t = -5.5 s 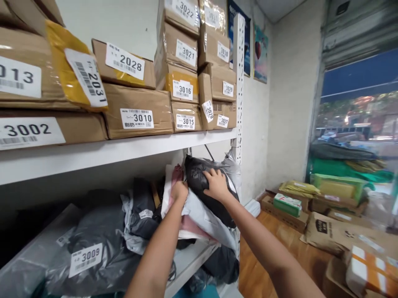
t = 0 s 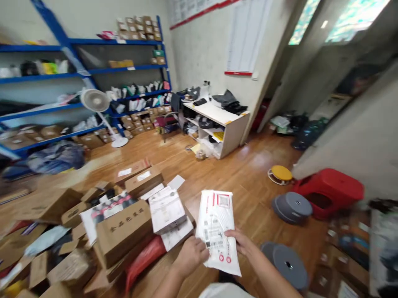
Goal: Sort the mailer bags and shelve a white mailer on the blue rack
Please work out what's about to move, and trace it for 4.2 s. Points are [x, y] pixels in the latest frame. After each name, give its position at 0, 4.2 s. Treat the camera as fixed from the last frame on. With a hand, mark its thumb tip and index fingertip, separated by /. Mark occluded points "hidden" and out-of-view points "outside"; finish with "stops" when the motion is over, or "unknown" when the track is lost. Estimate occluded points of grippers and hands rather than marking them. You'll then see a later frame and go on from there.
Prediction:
white mailer with red print: [218, 230] [31, 92]
left hand: [203, 250]/[201, 257] [29, 93]/[27, 95]
right hand: [224, 235]/[218, 227] [39, 89]/[40, 92]

